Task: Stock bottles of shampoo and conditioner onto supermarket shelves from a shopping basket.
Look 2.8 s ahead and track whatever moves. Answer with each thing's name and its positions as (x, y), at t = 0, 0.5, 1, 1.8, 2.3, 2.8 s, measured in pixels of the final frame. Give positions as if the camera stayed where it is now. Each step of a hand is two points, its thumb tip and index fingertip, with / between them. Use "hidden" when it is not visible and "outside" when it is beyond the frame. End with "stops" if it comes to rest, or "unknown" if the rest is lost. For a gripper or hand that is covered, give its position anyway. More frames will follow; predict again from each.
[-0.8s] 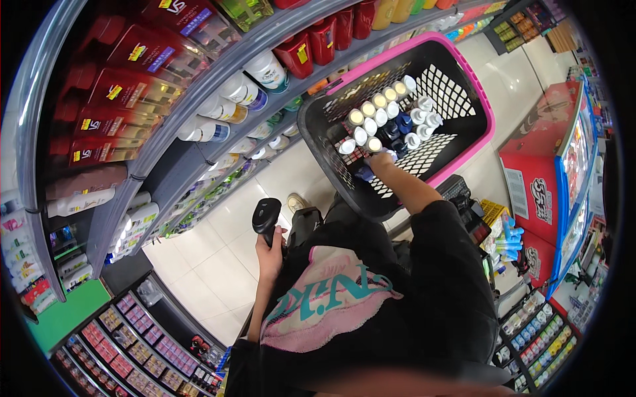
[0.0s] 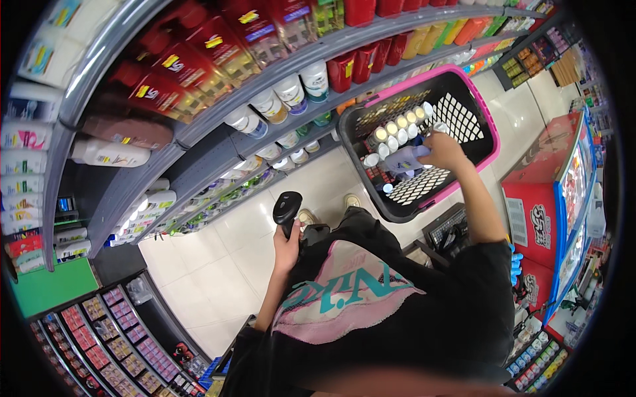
lavender shampoo bottle: (405, 159) (300, 153) (96, 219) (105, 165) (95, 180) (95, 180)
black handheld barcode scanner: (286, 210) (279, 209) (250, 220) (227, 232) (202, 230) (234, 196)
left hand: (297, 220)/(300, 223) (287, 220)/(289, 219) (259, 230)/(261, 227) (237, 241)/(241, 236) (216, 237)/(218, 228) (202, 217)/(197, 205)
right hand: (422, 162)/(428, 151) (323, 149)/(322, 111) (103, 230)/(85, 218) (76, 163)/(83, 134) (190, 232)/(184, 213) (250, 224)/(254, 215)

